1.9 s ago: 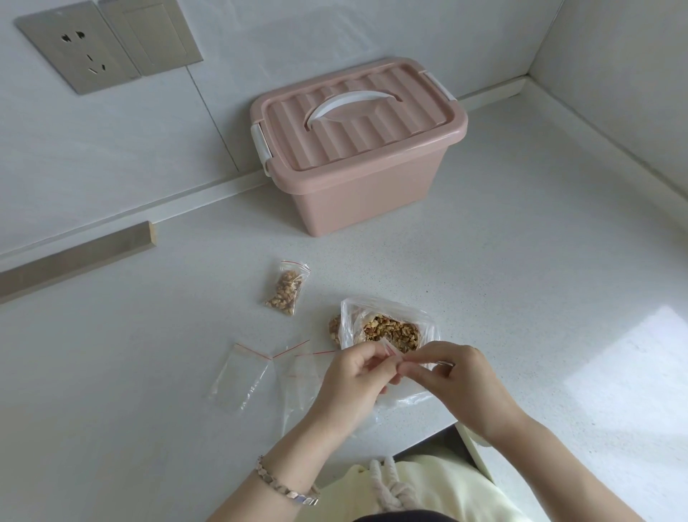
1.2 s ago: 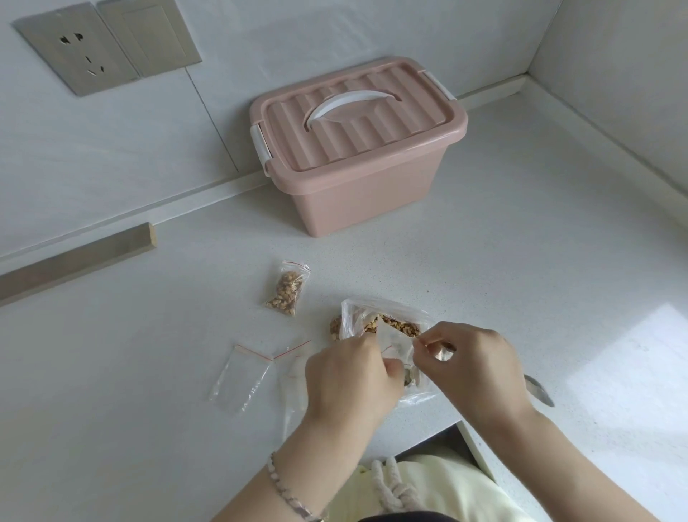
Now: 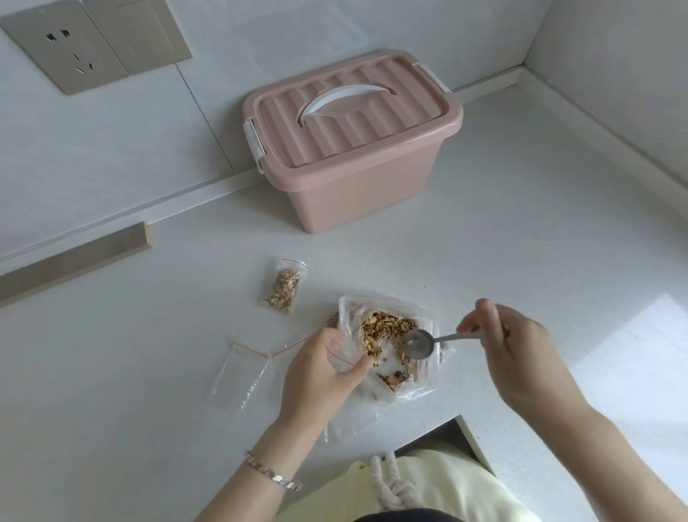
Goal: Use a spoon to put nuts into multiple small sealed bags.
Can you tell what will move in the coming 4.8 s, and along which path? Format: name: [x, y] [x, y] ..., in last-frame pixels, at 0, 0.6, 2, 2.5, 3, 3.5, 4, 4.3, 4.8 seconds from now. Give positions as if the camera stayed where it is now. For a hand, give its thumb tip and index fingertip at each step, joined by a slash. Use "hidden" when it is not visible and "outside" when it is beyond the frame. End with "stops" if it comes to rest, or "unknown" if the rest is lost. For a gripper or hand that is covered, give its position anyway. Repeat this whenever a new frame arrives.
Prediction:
metal spoon: [451, 337] [422, 365] [422, 350] [423, 346] [422, 374] [425, 371] [431, 345] [413, 350] [432, 346]
small clear zip bag with red seal: [346, 356] [361, 375] [362, 361] [353, 368] [356, 370] [353, 371] [362, 361] [367, 360] [350, 366]
left hand: [373, 356]/[350, 339] [388, 384]/[374, 367] [386, 360]/[368, 346] [377, 370]/[360, 356] [383, 372]/[370, 363] [375, 377]/[362, 364] [385, 363]/[361, 341] [387, 363]/[365, 347] [377, 366]/[359, 356]
right hand: [483, 302]/[456, 336] [449, 361]/[431, 368] [449, 343]/[427, 355] [445, 352]/[434, 350] [444, 372]/[428, 378] [462, 360]/[440, 373] [469, 314]/[447, 341] [427, 336]/[414, 357] [452, 349]/[438, 352]

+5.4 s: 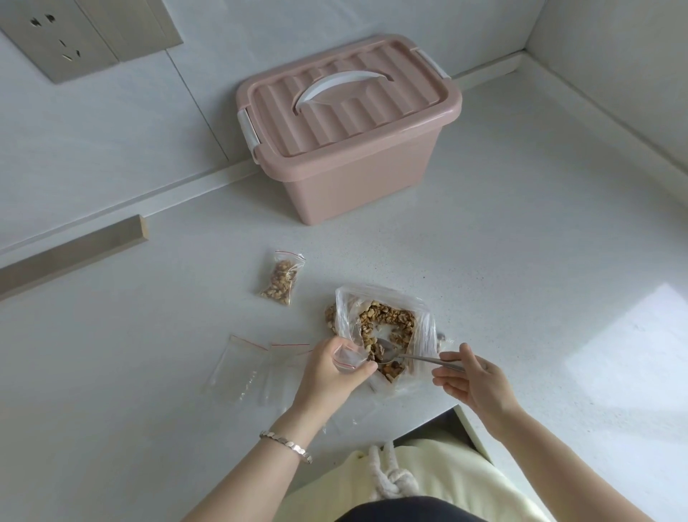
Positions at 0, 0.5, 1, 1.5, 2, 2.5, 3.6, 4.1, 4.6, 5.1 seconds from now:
metal spoon: [421, 358] [436, 329] [411, 334] [412, 342] [428, 352] [431, 338] [422, 369] [441, 337] [422, 330] [434, 336]
small clear zip bag with red seal: [350, 360] [356, 348] [354, 349] [352, 353] [350, 356] [360, 355] [358, 364] [354, 353] [372, 333] [366, 330]
left hand: [375, 359]/[361, 350] [375, 350]/[354, 336] [374, 349]/[355, 339] [376, 353]/[359, 345] [373, 359]/[357, 348] [378, 358]/[357, 345] [380, 369]/[364, 358] [374, 356]/[356, 348] [397, 329]/[372, 327] [388, 330]/[361, 326]
right hand: [460, 344]/[437, 360] [483, 306]/[453, 327] [435, 326]/[418, 345] [436, 342]/[421, 347] [470, 340]/[445, 354] [472, 304]/[445, 332] [460, 351]/[437, 370] [491, 317]/[460, 337] [478, 325]/[441, 334] [493, 320]/[454, 339]

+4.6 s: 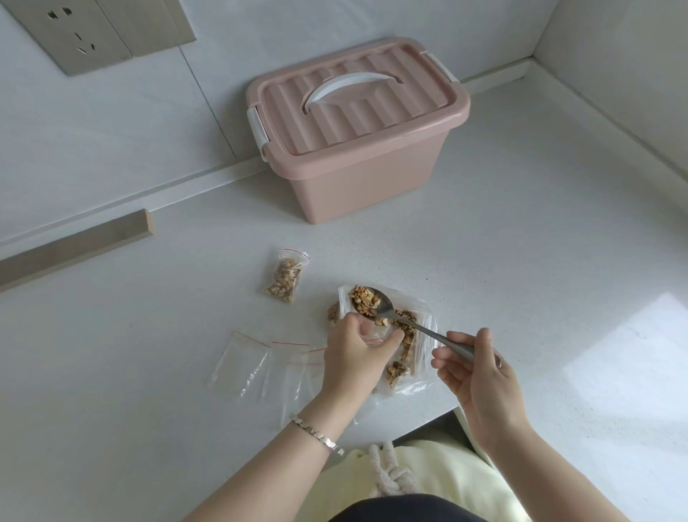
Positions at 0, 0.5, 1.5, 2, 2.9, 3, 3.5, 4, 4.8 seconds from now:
metal spoon: [426, 330] [437, 336] [450, 333] [407, 355] [428, 335] [410, 337] [393, 348] [443, 319] [429, 339]
small clear zip bag with red seal: [375, 333] [370, 329] [346, 353] [345, 353] [361, 356] [364, 357] [360, 359] [285, 284] [274, 292]
left hand: [401, 328]/[375, 327] [391, 329]/[364, 325] [374, 357]/[353, 339] [369, 357]/[352, 343] [379, 360]/[362, 341] [382, 361]/[363, 340] [380, 362]/[362, 345] [305, 278]/[283, 285] [253, 361]/[230, 348]
right hand: [482, 326]/[444, 335] [496, 322]/[458, 340] [478, 326]/[459, 340] [434, 343]/[413, 356] [469, 296]/[442, 328] [434, 310]/[416, 335] [405, 329]/[394, 352] [479, 291]/[453, 322] [452, 312]/[445, 345]

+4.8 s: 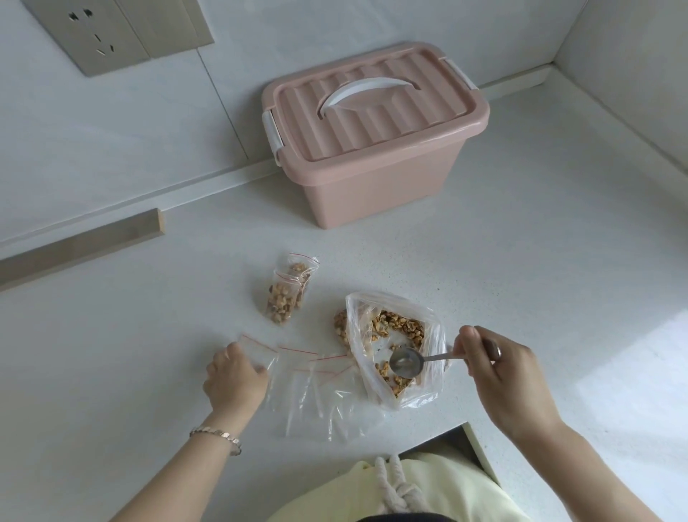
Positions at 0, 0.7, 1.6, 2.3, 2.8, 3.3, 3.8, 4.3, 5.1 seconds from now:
metal spoon: [443, 356] [464, 328] [459, 375] [458, 380] [482, 384] [479, 373] [494, 416] [462, 348] [447, 355]
small clear zip bag with red seal: [256, 361] [370, 339] [408, 376] [408, 373] [419, 384] [429, 380] [418, 379] [361, 359] [368, 345]
left hand: [260, 366]/[237, 351] [378, 346]/[358, 305] [410, 351]/[417, 358] [411, 363]/[426, 367] [408, 377]/[418, 392] [449, 413]/[425, 311] [426, 371]/[405, 337] [382, 356]/[363, 346] [390, 347]/[378, 344]
right hand: [468, 332]/[458, 362] [431, 305]/[413, 310] [401, 366]/[399, 363] [410, 375]/[401, 377] [414, 381]/[417, 389] [431, 376]/[440, 389] [421, 361]/[434, 381] [477, 342]/[457, 351] [463, 365]/[451, 357]

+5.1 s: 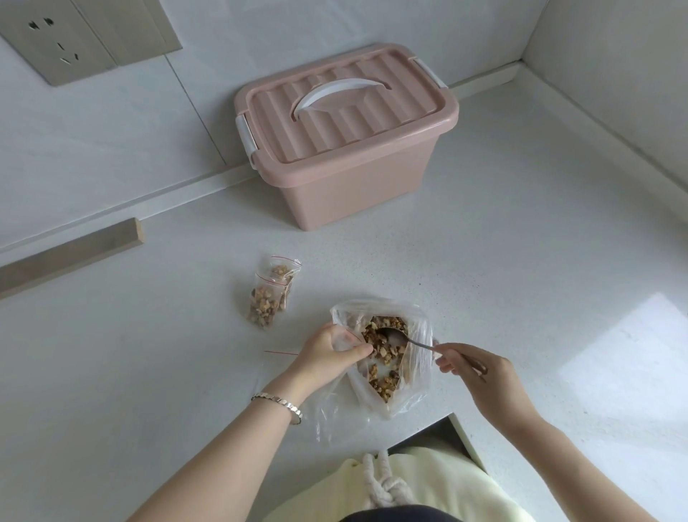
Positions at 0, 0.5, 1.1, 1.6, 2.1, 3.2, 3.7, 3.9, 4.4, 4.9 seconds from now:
metal spoon: [428, 348] [426, 369] [449, 351] [415, 364] [432, 378] [422, 353] [421, 358] [421, 366] [449, 348] [420, 363]
small clear zip bag with red seal: [346, 341] [346, 349] [352, 360] [360, 368] [350, 375] [352, 364] [352, 371] [352, 371] [360, 361] [367, 367]
left hand: [373, 344]/[362, 341] [368, 353]/[355, 343] [380, 369]/[352, 353] [387, 377]/[362, 352] [370, 382]/[354, 367] [373, 366]/[352, 355] [370, 374]/[353, 357] [371, 375]/[355, 357] [378, 363]/[356, 347] [384, 363]/[363, 342]
right hand: [443, 356]/[431, 349] [446, 366]/[431, 370] [493, 332]/[462, 350] [436, 360]/[414, 368] [449, 374]/[437, 384] [449, 349]/[430, 355] [443, 353]/[425, 360] [449, 354]/[429, 364] [493, 328]/[461, 345] [443, 349]/[422, 367]

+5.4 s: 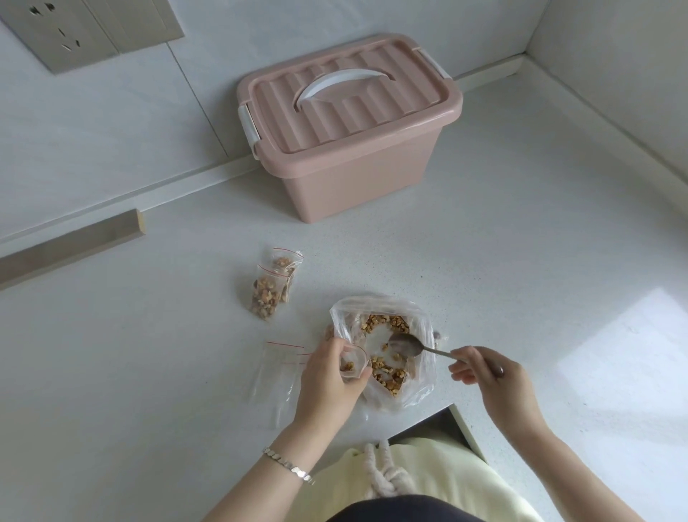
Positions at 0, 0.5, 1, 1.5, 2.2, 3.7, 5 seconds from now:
metal spoon: [443, 353] [435, 372] [428, 350] [444, 366] [443, 374] [424, 360] [413, 351]
left hand: [371, 365]/[356, 350] [368, 362]/[355, 347] [375, 356]/[359, 344] [365, 375]/[352, 363] [363, 368]/[350, 360] [363, 369]/[353, 355] [359, 358]/[354, 350]
right hand: [462, 352]/[448, 360] [470, 360]/[445, 372] [457, 337]/[432, 354] [460, 358]/[449, 371] [474, 355]/[451, 372] [446, 358]/[432, 364] [439, 339]/[419, 349]

